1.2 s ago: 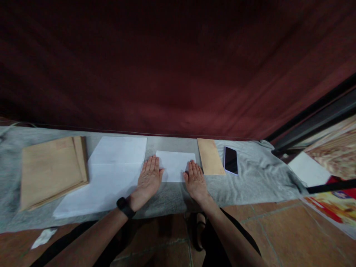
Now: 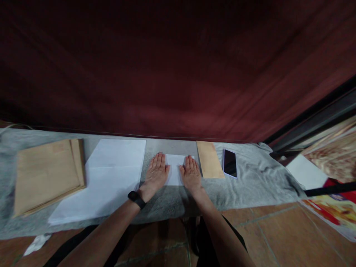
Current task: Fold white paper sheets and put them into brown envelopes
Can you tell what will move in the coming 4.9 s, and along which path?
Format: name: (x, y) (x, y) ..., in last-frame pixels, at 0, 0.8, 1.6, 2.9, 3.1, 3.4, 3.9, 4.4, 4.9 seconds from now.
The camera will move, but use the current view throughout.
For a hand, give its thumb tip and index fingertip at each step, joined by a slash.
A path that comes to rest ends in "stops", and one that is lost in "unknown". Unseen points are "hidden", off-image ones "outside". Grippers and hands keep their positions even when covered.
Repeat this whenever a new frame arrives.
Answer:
left hand: (167, 167)/(163, 156) (172, 181)/(173, 168) (164, 180)/(162, 166) (179, 170)/(179, 161) (178, 167)/(178, 158) (172, 165)/(171, 155) (163, 166)/(159, 156) (157, 168)/(155, 156) (156, 170)/(154, 155)
right hand: (181, 167)/(187, 158) (178, 174)/(181, 162) (186, 181)/(187, 169) (182, 172)/(180, 162) (179, 169)/(178, 159) (179, 167)/(181, 158) (183, 167)/(188, 158) (183, 167)/(188, 158) (171, 175)/(175, 163)

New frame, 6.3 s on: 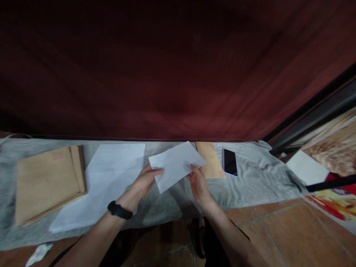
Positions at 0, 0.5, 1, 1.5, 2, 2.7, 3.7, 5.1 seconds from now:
folded white paper sheet: (176, 165) (171, 175) stops
left hand: (166, 171)/(164, 163) (156, 174)/(157, 160) unknown
right hand: (192, 166)/(191, 162) (192, 173)/(192, 162) (179, 175)/(178, 164) (174, 178)/(172, 168) (178, 176)/(177, 166) (171, 173)/(171, 164) (180, 172)/(186, 162) (178, 185)/(180, 172)

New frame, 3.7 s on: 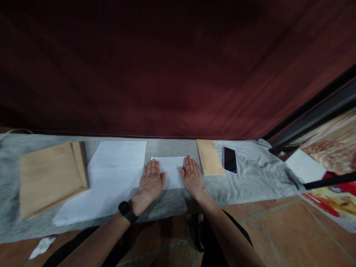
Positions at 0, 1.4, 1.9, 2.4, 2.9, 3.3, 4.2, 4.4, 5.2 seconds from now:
left hand: (163, 174)/(156, 162) (172, 192)/(172, 177) (175, 195)/(175, 179) (175, 194)/(175, 179) (174, 193)/(174, 179) (168, 192)/(172, 180) (174, 183)/(170, 168) (171, 171)/(167, 161) (168, 172)/(167, 162)
right hand: (181, 169)/(186, 159) (179, 182)/(181, 169) (178, 182)/(181, 169) (179, 182)/(181, 169) (184, 183)/(186, 171) (174, 186)/(173, 175) (188, 192)/(193, 178) (189, 191)/(192, 177) (180, 167)/(184, 158)

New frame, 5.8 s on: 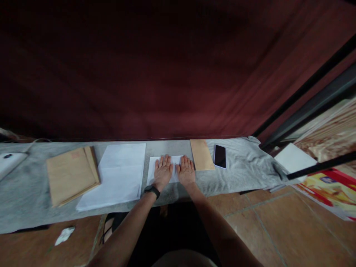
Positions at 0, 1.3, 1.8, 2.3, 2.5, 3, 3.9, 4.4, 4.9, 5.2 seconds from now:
left hand: (171, 166)/(170, 158) (167, 187)/(170, 177) (173, 181)/(173, 171) (177, 170)/(173, 160) (176, 168)/(172, 158) (174, 176)/(174, 166) (167, 190)/(170, 177) stops
right hand: (178, 166)/(182, 158) (173, 192)/(171, 181) (179, 192)/(177, 181) (178, 192)/(177, 181) (178, 192)/(177, 181) (179, 191)/(177, 181) (168, 189)/(167, 177) (181, 188)/(184, 176) (173, 176)/(173, 167) (168, 166)/(169, 158)

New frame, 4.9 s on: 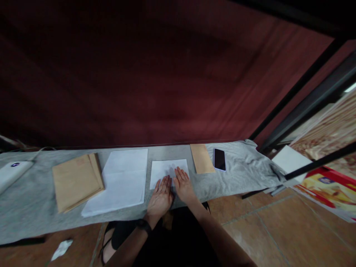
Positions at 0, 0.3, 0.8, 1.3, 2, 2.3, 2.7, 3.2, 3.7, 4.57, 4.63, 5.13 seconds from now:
folded white paper sheet: (170, 173) (170, 174) (169, 173) (169, 173) (169, 173) (170, 173) (169, 173) (169, 174) (170, 173) (182, 161) (184, 166) (173, 187)
left hand: (170, 194)/(172, 181) (169, 194)/(171, 181) (171, 185)/(171, 175) (169, 171)/(164, 162) (172, 192)/(172, 181) (171, 193)/(172, 181) (170, 194)/(165, 181) (168, 198)/(167, 185) (169, 198)/(168, 185) (169, 198)/(167, 185) (168, 198)/(166, 185) (159, 193)/(156, 188)
right hand: (175, 180)/(175, 170) (170, 170)/(170, 163) (179, 170)/(182, 162) (179, 170)/(182, 162) (179, 170)/(182, 162) (174, 182)/(173, 174) (182, 187)/(183, 177) (188, 185)/(189, 176) (187, 177)/(188, 176) (194, 172)/(193, 170) (190, 177)/(188, 174) (165, 204)/(161, 201)

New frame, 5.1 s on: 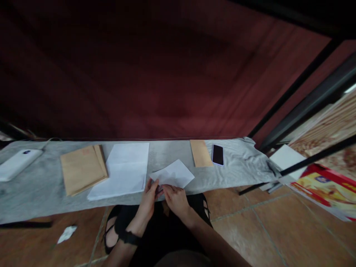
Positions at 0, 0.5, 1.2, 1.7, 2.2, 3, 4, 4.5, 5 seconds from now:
folded white paper sheet: (172, 177) (171, 178) (170, 178) (171, 177) (171, 178) (165, 177) (183, 163) (179, 168) (173, 172)
left hand: (159, 182)/(156, 178) (157, 179)/(158, 172) (158, 178)/(155, 174) (158, 184)/(154, 176) (159, 183)/(156, 180) (166, 192)/(160, 188) (152, 183)/(139, 175) (166, 182)/(158, 174) (157, 182)/(153, 171)
right hand: (165, 192)/(160, 189) (171, 179)/(171, 171) (186, 177)/(189, 168) (178, 186)/(180, 175) (180, 187)/(182, 175) (176, 189)/(169, 182) (190, 173)/(186, 171) (190, 176)/(191, 178) (190, 181)/(192, 176)

